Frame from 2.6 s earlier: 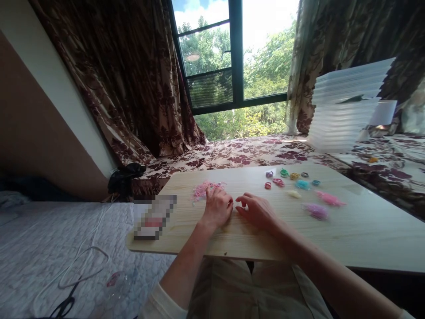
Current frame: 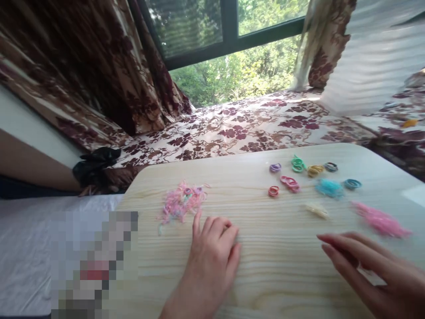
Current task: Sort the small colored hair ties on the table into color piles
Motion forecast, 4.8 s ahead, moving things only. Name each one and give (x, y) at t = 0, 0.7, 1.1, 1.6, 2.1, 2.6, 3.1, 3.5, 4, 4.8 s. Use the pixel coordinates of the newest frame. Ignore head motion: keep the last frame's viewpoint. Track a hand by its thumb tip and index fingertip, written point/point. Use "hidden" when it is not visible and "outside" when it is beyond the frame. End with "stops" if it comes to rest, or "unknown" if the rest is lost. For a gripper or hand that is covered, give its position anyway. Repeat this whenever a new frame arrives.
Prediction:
tiny pastel hair tie: hidden hidden hidden hidden hidden hidden hidden (215, 228) (226, 228) (331, 236)
left hand: (232, 241)/(240, 234) (179, 231)/(185, 227) (170, 230)/(178, 227) (191, 215)/(196, 213) (190, 215)/(197, 209) (195, 213)/(196, 215) (201, 221)/(205, 222) (213, 230)/(215, 231) (210, 227)/(215, 228) (182, 214)/(194, 210)

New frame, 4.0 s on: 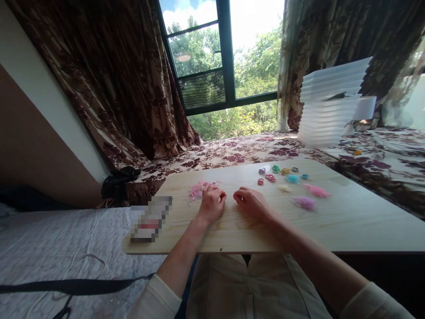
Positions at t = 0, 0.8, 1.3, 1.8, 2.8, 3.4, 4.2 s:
tiny pastel hair tie: (234, 197) (286, 190) (306, 191) hidden hidden hidden hidden
left hand: (224, 196)/(227, 198) (206, 193)/(213, 192) (206, 193)/(212, 191) (208, 195)/(211, 196) (215, 193)/(219, 191) (217, 189)/(217, 193) (226, 196)/(227, 198)
right hand: (236, 196)/(234, 200) (287, 190)/(286, 194) (307, 192)/(305, 196) (235, 193)/(232, 197) (234, 195)/(231, 197) (235, 196)/(231, 198) (235, 196)/(230, 191)

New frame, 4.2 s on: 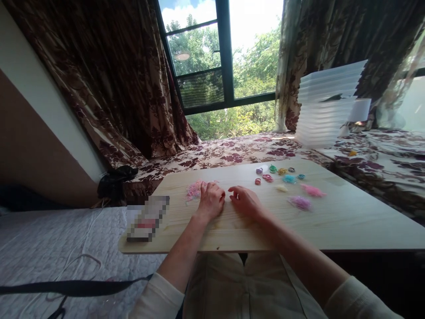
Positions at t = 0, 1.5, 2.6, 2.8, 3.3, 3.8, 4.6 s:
tiny pink hair tie: (224, 195) (308, 181) hidden hidden hidden hidden hidden
left hand: (224, 195)/(225, 197) (216, 191)/(219, 190) (203, 192)/(207, 190) (202, 192)/(206, 189) (209, 184)/(210, 185) (210, 185)/(209, 189) (207, 188)/(211, 191)
right hand: (232, 196)/(228, 191) (315, 181)/(306, 182) (235, 194)/(231, 195) (235, 195)/(231, 196) stops

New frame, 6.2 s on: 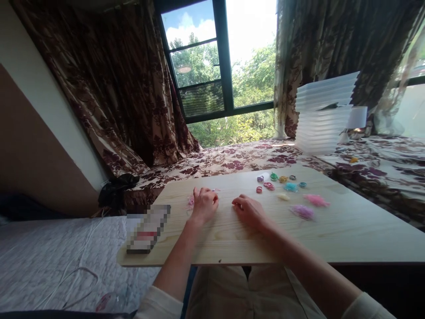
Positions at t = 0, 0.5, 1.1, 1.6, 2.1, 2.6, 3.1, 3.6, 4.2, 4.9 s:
tiny pink hair tie: (218, 198) (227, 204) (230, 203) (229, 203) (241, 204) (309, 202) hidden hidden hidden hidden
left hand: (216, 199)/(218, 202) (225, 204)/(227, 205) (224, 203)/(228, 204) (224, 204)/(228, 204) (206, 199)/(208, 200) (207, 200)/(209, 200) (205, 200)/(207, 201) (199, 206)/(206, 204) (207, 208)/(212, 207) (213, 208)/(214, 210)
right hand: (236, 204)/(232, 205) (233, 204)/(230, 202) (234, 204)/(231, 205) (234, 203)/(231, 206) (245, 202)/(243, 208) (311, 202)/(311, 208) (260, 205)/(259, 210) (235, 204)/(232, 207) stops

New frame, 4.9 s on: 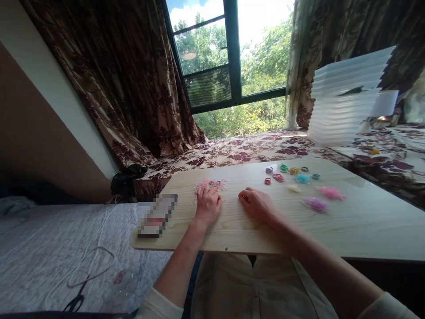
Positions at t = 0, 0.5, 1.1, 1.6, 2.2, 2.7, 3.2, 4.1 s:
tiny purple hair tie: hidden (229, 200) (236, 199) (314, 203) (328, 210) (325, 206) hidden hidden
left hand: (220, 198)/(221, 201) (227, 200)/(229, 203) (225, 198)/(227, 200) (218, 199)/(225, 197) (220, 199)/(224, 199) (220, 199)/(224, 200) (217, 198)/(220, 199) (221, 198)/(224, 197)
right hand: (242, 197)/(239, 199) (237, 201)/(232, 196) (239, 198)/(237, 203) (316, 203)/(314, 207) (332, 209)/(328, 213) (330, 206)/(327, 209) (331, 206)/(324, 208) (239, 199)/(237, 201)

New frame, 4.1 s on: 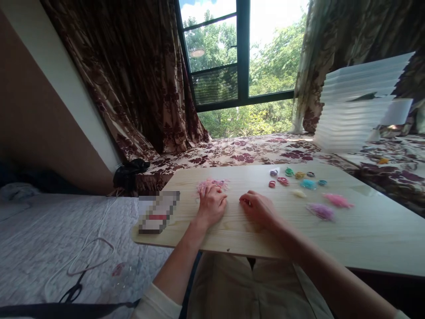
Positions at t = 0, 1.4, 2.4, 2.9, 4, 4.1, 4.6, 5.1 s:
tiny light blue hair tie: (226, 197) (234, 199) (305, 187) (299, 183) hidden hidden hidden hidden
left hand: (224, 198)/(227, 197) (233, 198)/(234, 202) (234, 193)/(236, 194) (220, 186)/(221, 188) (221, 190)/(226, 191) (221, 189)/(227, 189) (221, 190)/(228, 190) (227, 191)/(230, 191)
right hand: (243, 200)/(240, 202) (241, 201)/(237, 199) (308, 186)/(306, 191) (303, 186)/(298, 189) (250, 196)/(247, 199) stops

